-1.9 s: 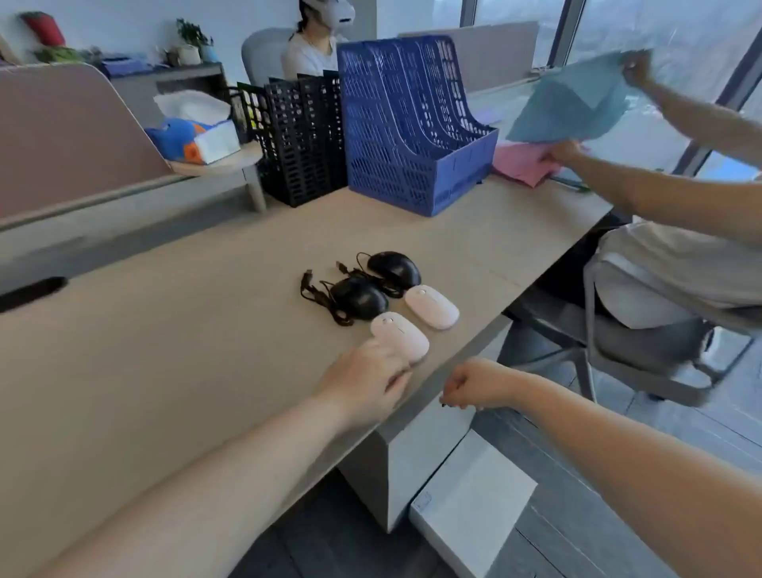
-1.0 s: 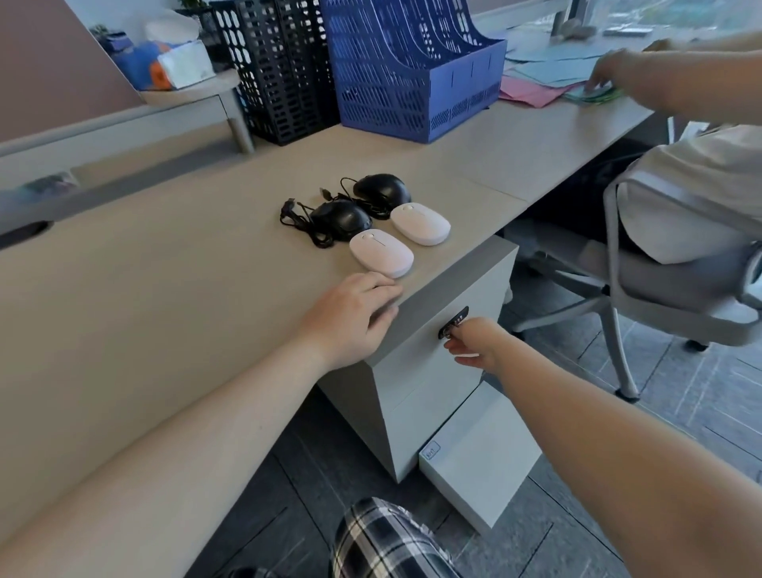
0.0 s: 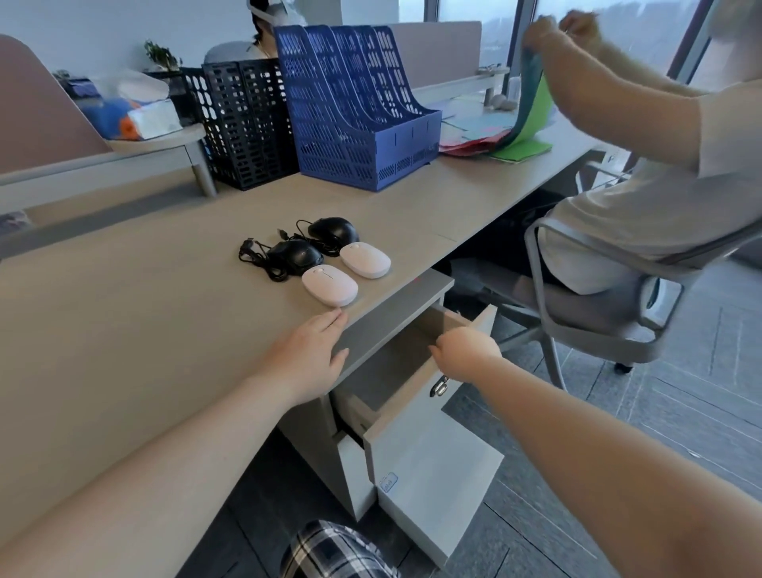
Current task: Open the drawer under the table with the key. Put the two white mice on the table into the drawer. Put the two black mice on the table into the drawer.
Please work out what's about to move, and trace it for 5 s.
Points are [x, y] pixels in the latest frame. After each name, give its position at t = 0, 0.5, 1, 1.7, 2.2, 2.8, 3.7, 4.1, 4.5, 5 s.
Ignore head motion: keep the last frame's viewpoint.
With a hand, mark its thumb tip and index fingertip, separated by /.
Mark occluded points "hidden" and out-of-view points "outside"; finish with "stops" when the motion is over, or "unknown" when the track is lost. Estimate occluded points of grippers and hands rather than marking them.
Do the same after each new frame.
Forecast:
light wood drawer: [417, 384] [453, 417] [457, 423] stops
white wireless mouse: [330, 285] [330, 285] [330, 285] [343, 280] [379, 295] [435, 383] [407, 397] stops
white wireless mouse: [366, 260] [366, 260] [366, 260] [363, 253] [412, 265] [453, 351] [429, 375] stops
left hand: [347, 343]/[345, 304] [356, 356]/[345, 312] [354, 324]/[344, 318] [375, 288]/[329, 255] [414, 308]/[358, 263] [463, 386]/[415, 358] [440, 395]/[401, 358] [415, 347]/[411, 349] [351, 285]/[341, 272] [333, 258]/[306, 225]
right hand: [437, 342]/[445, 358] [520, 386]/[522, 393] [471, 345]/[478, 352] [356, 257]/[373, 239] [410, 274]/[426, 237] [454, 361]/[461, 336] [428, 384]/[438, 357] [434, 315]/[445, 333] [377, 259]/[384, 251] [326, 251]/[341, 214]

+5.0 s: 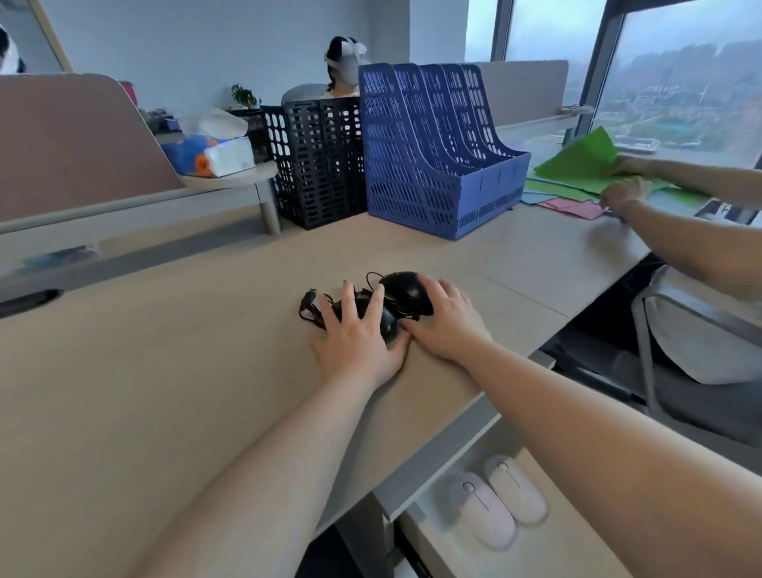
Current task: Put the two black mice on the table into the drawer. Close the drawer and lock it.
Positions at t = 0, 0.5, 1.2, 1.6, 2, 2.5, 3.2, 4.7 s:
black wired mouse: [363, 315] [356, 312] [409, 323] [554, 450] [561, 563] outside outside outside
black wired mouse: [406, 293] [404, 294] [498, 325] [643, 452] [656, 562] [592, 566] outside outside
left hand: [408, 328]/[379, 285] [388, 324]/[369, 301] [432, 344]/[437, 320] [577, 488]/[592, 444] outside/[592, 549] outside/[562, 571] outside/[544, 575] [548, 485]/[529, 460]
right hand: [401, 317]/[419, 273] [398, 311]/[396, 275] [499, 347]/[489, 293] [626, 468]/[605, 403] [647, 576]/[620, 534] [591, 576]/[564, 526] outside/[552, 514] [701, 553]/[701, 522]

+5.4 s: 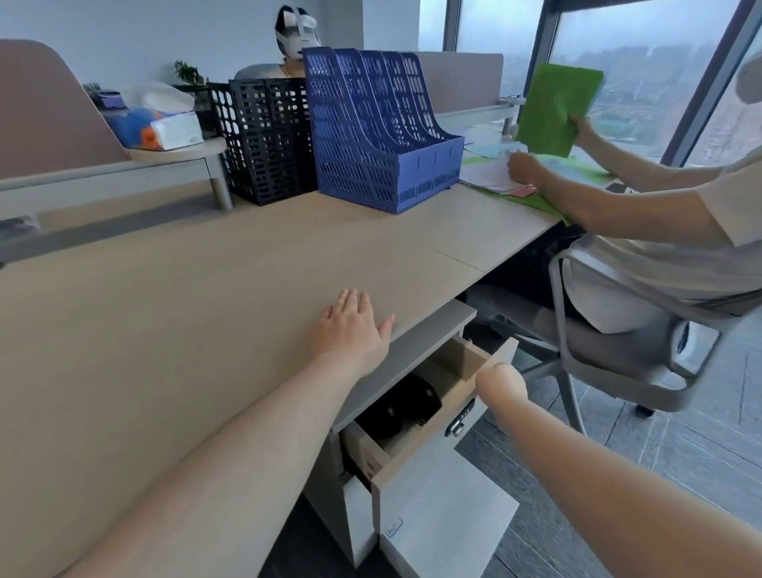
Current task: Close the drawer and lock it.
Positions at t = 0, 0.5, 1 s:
light wood drawer: [426, 411] [412, 403] [407, 401]
right hand: [482, 384]/[477, 384] [454, 380]/[448, 357] [443, 388]/[442, 347]

